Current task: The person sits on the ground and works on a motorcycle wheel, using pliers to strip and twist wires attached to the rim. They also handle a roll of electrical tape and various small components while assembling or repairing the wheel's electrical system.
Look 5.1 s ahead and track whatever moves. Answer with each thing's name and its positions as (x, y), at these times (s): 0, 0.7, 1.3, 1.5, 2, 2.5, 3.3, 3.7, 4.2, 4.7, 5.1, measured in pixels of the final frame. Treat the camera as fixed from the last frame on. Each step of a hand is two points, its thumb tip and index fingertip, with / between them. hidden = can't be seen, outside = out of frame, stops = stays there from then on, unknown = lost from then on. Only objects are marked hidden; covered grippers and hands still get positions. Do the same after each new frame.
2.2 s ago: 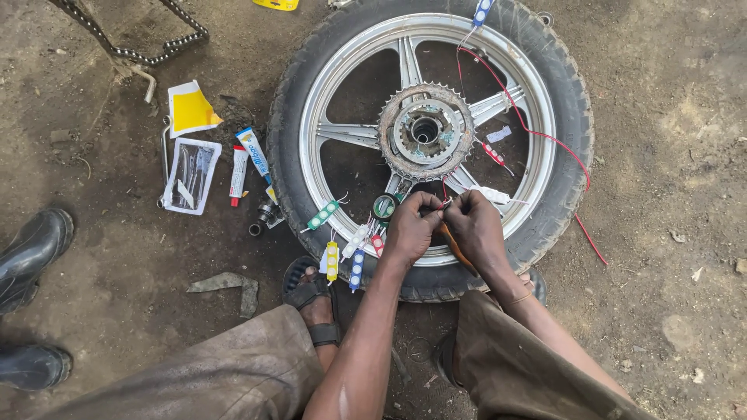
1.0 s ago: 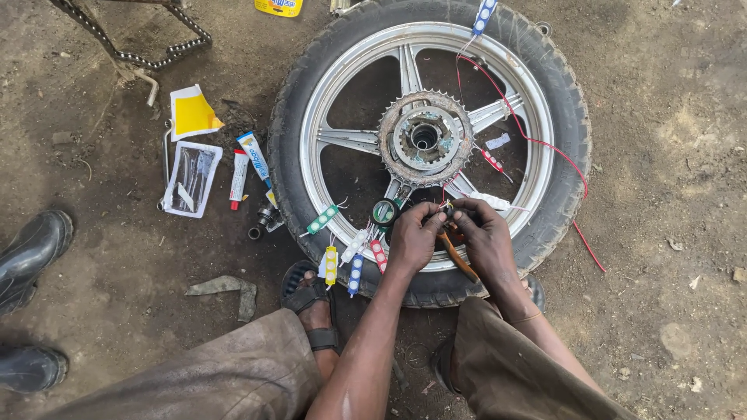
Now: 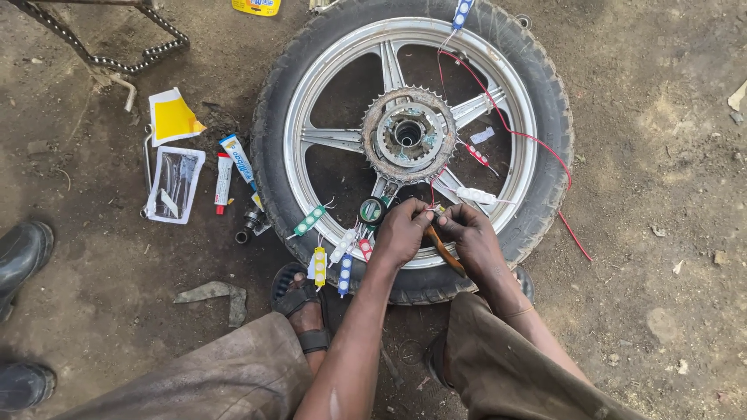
right hand: (436, 218)/(438, 222) (436, 223)/(437, 225) (433, 212)/(435, 213) (432, 212)/(434, 212) (430, 211)/(436, 209) (438, 210)/(440, 212) (443, 212)/(436, 205) (432, 214)/(431, 209) (432, 216)/(431, 222) stops

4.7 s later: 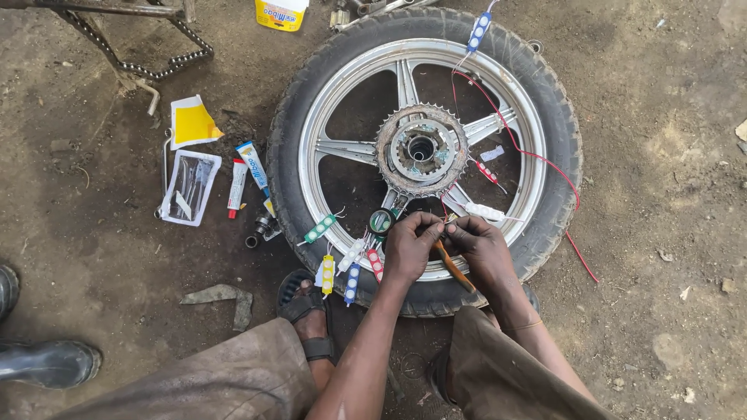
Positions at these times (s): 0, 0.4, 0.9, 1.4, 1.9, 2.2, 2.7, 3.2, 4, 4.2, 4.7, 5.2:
right hand: (446, 228)/(445, 230) (441, 226)/(441, 230) (453, 212)/(448, 220) (446, 220)/(449, 225) (445, 220)/(447, 223) (445, 215)/(446, 222) (440, 223)/(438, 220) (443, 222)/(443, 224) (443, 227)/(440, 229) (444, 226)/(440, 227) (444, 220)/(437, 223) (440, 224)/(444, 230)

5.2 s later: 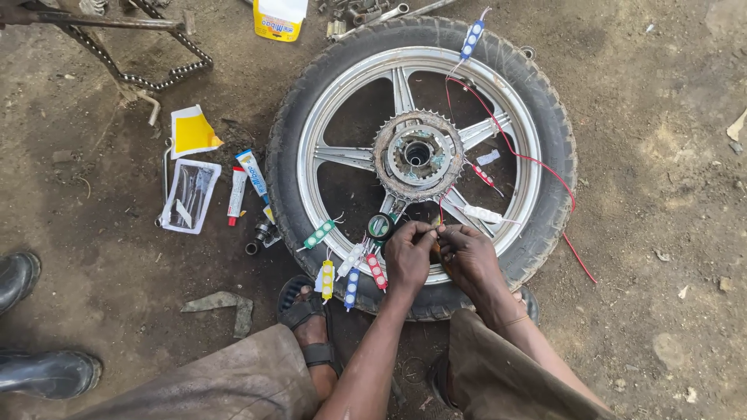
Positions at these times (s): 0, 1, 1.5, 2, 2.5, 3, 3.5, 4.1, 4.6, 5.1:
yellow LED module: hidden (435, 214) (435, 216) (434, 217) (419, 215) (423, 256) (426, 297) hidden hidden hidden
white LED module: (482, 213) (482, 213) (482, 213) (482, 213) (482, 213) (482, 213) (476, 220) (463, 261) (452, 298) (452, 298)
left hand: (433, 231)/(436, 231) (432, 223)/(440, 227) (438, 236)/(437, 235) (437, 232)/(435, 240) (437, 235)/(427, 240) (436, 228)/(434, 240) (424, 225)/(424, 233) (432, 232)/(438, 226) (430, 250)/(437, 245) (429, 234)/(433, 232)
right hand: (435, 226)/(439, 232) (437, 225)/(440, 231) (443, 221)/(444, 230) (436, 224)/(439, 228) (443, 236)/(430, 217) (439, 231)/(428, 212) (426, 281)/(422, 271) (448, 246)/(449, 244) (417, 239)/(411, 234) (403, 238)/(396, 225)

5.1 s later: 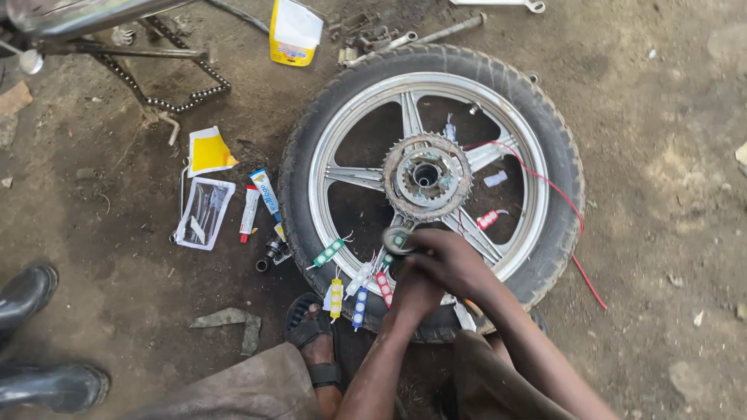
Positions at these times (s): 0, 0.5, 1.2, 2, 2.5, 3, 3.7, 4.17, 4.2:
roll of black electrical tape: (398, 240) (452, 240) (442, 237) (410, 225) (375, 216) (403, 226) (400, 241) (403, 219) (410, 215)
left hand: (440, 255)/(444, 253) (452, 246)/(449, 244) (444, 246)/(445, 234) (401, 226)/(410, 215) (376, 215)/(381, 204) (400, 216)/(409, 216) (414, 230)/(412, 250) (391, 202)/(388, 208) (401, 198)/(393, 208)
right hand: (414, 257)/(408, 245) (461, 259)/(463, 249) (465, 241)/(462, 241) (450, 237)/(434, 243) (443, 242)/(440, 262) (430, 257)/(416, 248) (422, 253)/(419, 263) (436, 238)/(432, 244) (453, 231)/(449, 240)

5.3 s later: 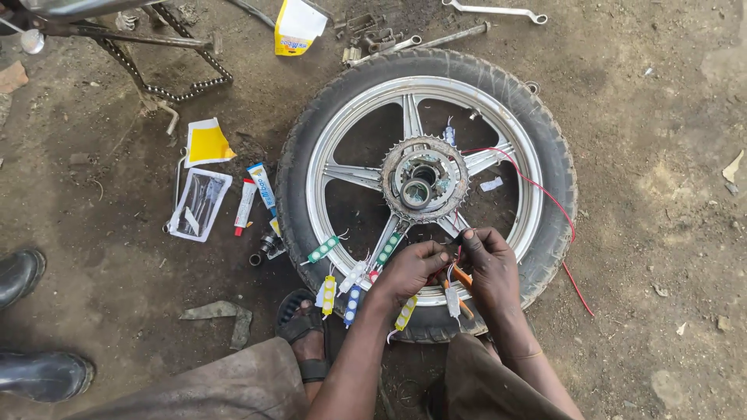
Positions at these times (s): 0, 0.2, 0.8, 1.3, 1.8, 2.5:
red wire with attached LED modules: (522, 177) (519, 179) (517, 181) (519, 180) (515, 176) (515, 198)
yellow LED module: (406, 312) (408, 307) (401, 311) (401, 318) (396, 323) (389, 329)
white LED module: (452, 301) (446, 286) (436, 285) (438, 290) (433, 292) (425, 294)
left hand: (447, 256)/(450, 258) (441, 240)/(447, 245) (436, 239)/(434, 247) (439, 242)/(442, 254) (461, 251)/(455, 247) (424, 239)/(427, 241)
right hand: (463, 230)/(462, 242) (459, 232)/(458, 243) (455, 261)/(455, 252) (474, 248)/(468, 234) (465, 227)/(461, 235) (460, 233)/(458, 233)

